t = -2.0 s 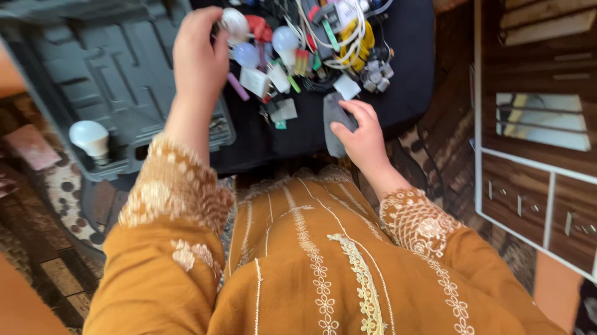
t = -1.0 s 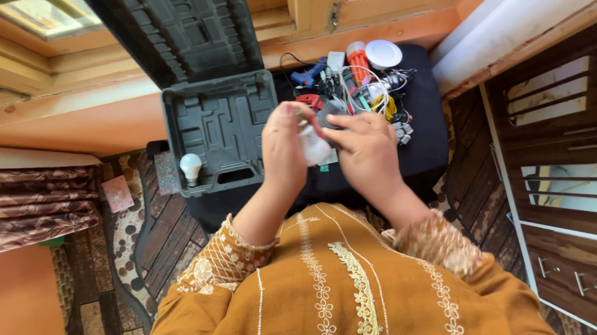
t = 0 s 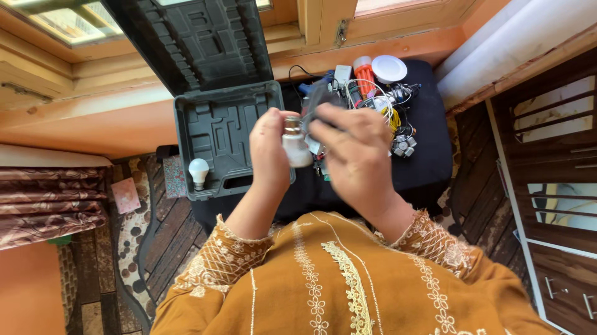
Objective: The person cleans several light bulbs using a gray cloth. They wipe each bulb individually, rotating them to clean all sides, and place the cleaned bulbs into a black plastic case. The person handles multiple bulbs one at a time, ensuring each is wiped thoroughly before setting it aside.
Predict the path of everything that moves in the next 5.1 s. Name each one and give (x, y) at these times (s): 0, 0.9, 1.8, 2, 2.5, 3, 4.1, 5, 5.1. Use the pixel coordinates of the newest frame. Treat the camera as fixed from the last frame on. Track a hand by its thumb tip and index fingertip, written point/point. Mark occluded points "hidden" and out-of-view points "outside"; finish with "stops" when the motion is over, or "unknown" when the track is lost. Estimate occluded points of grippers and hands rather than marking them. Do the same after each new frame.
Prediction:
gray cloth: (319, 104) (309, 152) (302, 133) (309, 148) (299, 145) (305, 167) (311, 147) (313, 179) (320, 186)
white bulb body without dome: (296, 146) (287, 145) (287, 151) (295, 159) (284, 159) (287, 121) (290, 134) (292, 147) (297, 151)
left hand: (275, 113)/(294, 120) (271, 110)/(283, 118) (271, 117)/(285, 129) (274, 122)/(289, 131) (262, 132)/(273, 136) (277, 145)/(274, 138) (279, 129)/(286, 118) (284, 144)/(290, 130) (290, 155)/(294, 133)
right hand: (332, 146)/(316, 127) (317, 186)/(297, 172) (308, 172)/(288, 156) (308, 158)/(296, 139) (301, 160)/(289, 144) (312, 146)/(305, 121) (313, 167)/(295, 146) (312, 172)/(303, 146) (315, 172)/(309, 143)

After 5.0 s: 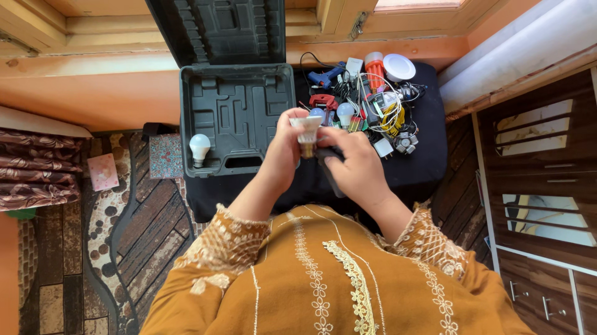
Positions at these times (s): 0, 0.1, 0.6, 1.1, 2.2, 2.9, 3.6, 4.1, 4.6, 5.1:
gray cloth: (328, 166) (335, 174) (332, 177) (325, 139) (318, 162) (320, 123) (328, 138) (331, 125) (330, 126) (323, 119)
white bulb body without dome: (306, 132) (311, 136) (307, 137) (304, 132) (298, 137) (299, 135) (298, 117) (303, 123) (300, 115) (305, 114)
left hand: (300, 128)/(306, 115) (305, 140)/(310, 118) (300, 143)/(307, 118) (299, 134)/(298, 121) (293, 139)/(293, 120) (297, 136)/(295, 120) (279, 113)/(288, 109) (282, 117)/(288, 128) (282, 112)/(287, 118) (289, 118)/(288, 124)
right hand: (327, 159)/(322, 131) (330, 159)/(328, 129) (329, 164)/(325, 130) (330, 163)/(317, 140) (322, 171)/(308, 144) (327, 148)/(324, 137) (332, 156)/(330, 144) (334, 152)/(328, 142) (338, 152)/(333, 141) (322, 145)/(320, 134)

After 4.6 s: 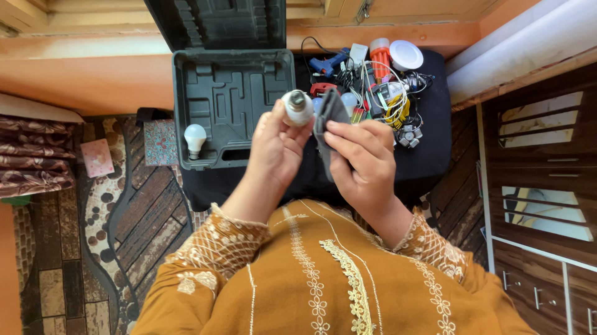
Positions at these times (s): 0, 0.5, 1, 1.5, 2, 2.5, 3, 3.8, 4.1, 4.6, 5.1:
gray cloth: (328, 121) (321, 113) (316, 123) (345, 132) (319, 134) (323, 110) (325, 102) (318, 109) (330, 121) (321, 118) (331, 102)
white bulb body without dome: (298, 108) (303, 107) (303, 109) (310, 114) (303, 109) (307, 108) (313, 114) (298, 112) (296, 116) (300, 115) (303, 120)
left hand: (279, 105)/(284, 110) (286, 111)/(285, 117) (288, 112)/(294, 97) (308, 119)/(314, 101) (293, 108)/(307, 98) (300, 107)/(312, 98) (304, 100)/(317, 96) (291, 106)/(300, 97) (275, 104)/(292, 103) (287, 101)/(293, 106) (284, 101)/(299, 109)
right hand: (336, 148)/(331, 137) (320, 141)/(318, 130) (313, 152)/(306, 133) (353, 124)/(342, 104) (323, 150)/(312, 131) (326, 129)/(315, 110) (330, 118)/(319, 102) (315, 143)/(305, 124) (330, 137)/(326, 119) (314, 153)/(306, 137) (323, 137)/(312, 118)

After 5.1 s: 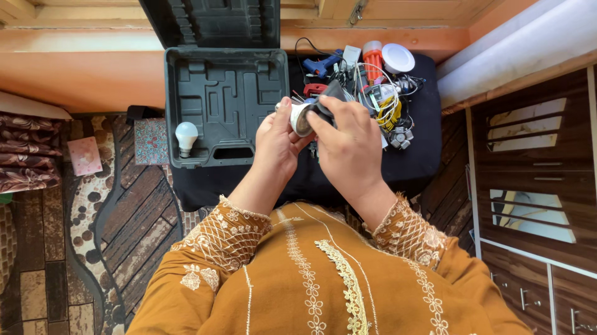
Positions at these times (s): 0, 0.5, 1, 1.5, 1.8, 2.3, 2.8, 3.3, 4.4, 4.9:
gray cloth: (329, 100) (329, 119) (324, 165) (339, 112) (326, 129) (325, 127) (315, 151) (254, 140) (361, 159) (403, 166)
white bulb body without dome: (300, 118) (303, 115) (307, 113) (304, 126) (295, 129) (292, 136) (252, 138) (222, 141) (247, 127) (247, 127)
left hand: (282, 99)/(297, 107) (279, 100)/(298, 104) (298, 105)/(289, 107) (303, 119)/(288, 118) (287, 112)/(283, 112) (281, 113)/(290, 115) (235, 124)/(247, 131) (226, 143)/(218, 134) (298, 129)/(298, 114) (316, 103)/(310, 96)
right hand: (322, 134)/(311, 115) (325, 144)/(317, 127) (327, 156)/(319, 140) (333, 142)/(323, 129) (321, 136)/(314, 126) (327, 130)/(320, 118) (316, 141)/(308, 131) (255, 141)/(246, 134) (364, 155)/(361, 143) (406, 165)/(401, 152)

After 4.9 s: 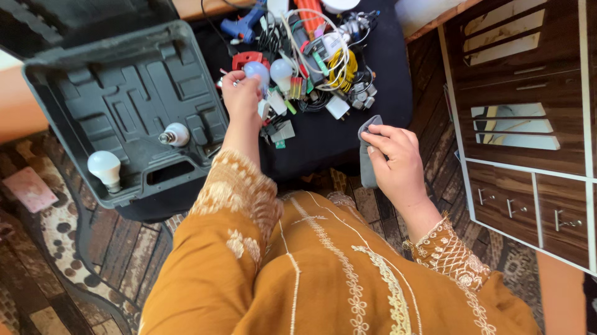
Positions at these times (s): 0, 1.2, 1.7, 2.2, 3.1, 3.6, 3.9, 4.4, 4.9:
gray cloth: (368, 151) (217, 117) (223, 129) (241, 134) (246, 136) (249, 131) (259, 125) (254, 167) (234, 129)
translucent bulb dome: (257, 74) (190, 151) (195, 146) (209, 153) (220, 156) (260, 172) (258, 161) (232, 144) (225, 139)
left hand: (258, 77)/(249, 68) (215, 169)/(213, 164) (214, 158)/(220, 149) (228, 163)/(233, 152) (239, 166)/(247, 158) (267, 194)/(271, 181) (252, 164)/(257, 154) (217, 150)/(225, 141) (212, 146)/(220, 139)
right hand: (372, 148)/(363, 135) (222, 154)/(202, 138) (218, 162)/(217, 157) (232, 162)/(230, 156) (237, 168)/(234, 161) (263, 124)/(254, 122) (264, 139)/(261, 136) (250, 161)/(245, 150) (234, 167)/(225, 157)

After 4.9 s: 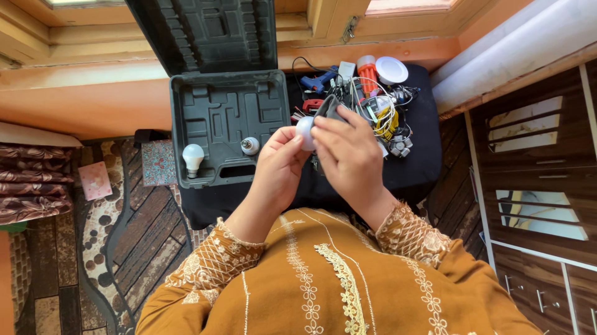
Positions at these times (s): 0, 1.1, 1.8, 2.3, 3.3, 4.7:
gray cloth: (328, 114) (337, 173) (315, 137) (303, 144) (316, 135) (340, 129)
translucent bulb dome: (307, 132) (326, 129) (292, 116) (273, 124) (282, 128) (299, 137)
left hand: (296, 136)/(302, 132) (334, 149)/(333, 141) (312, 139)/(298, 123) (285, 137)/(277, 125) (304, 147)/(286, 141) (284, 137)/(290, 136)
right hand: (320, 140)/(318, 131) (350, 130)/(330, 129) (345, 128)/(342, 105) (331, 157)/(313, 146) (320, 151)/(328, 110) (349, 112)/(352, 93)

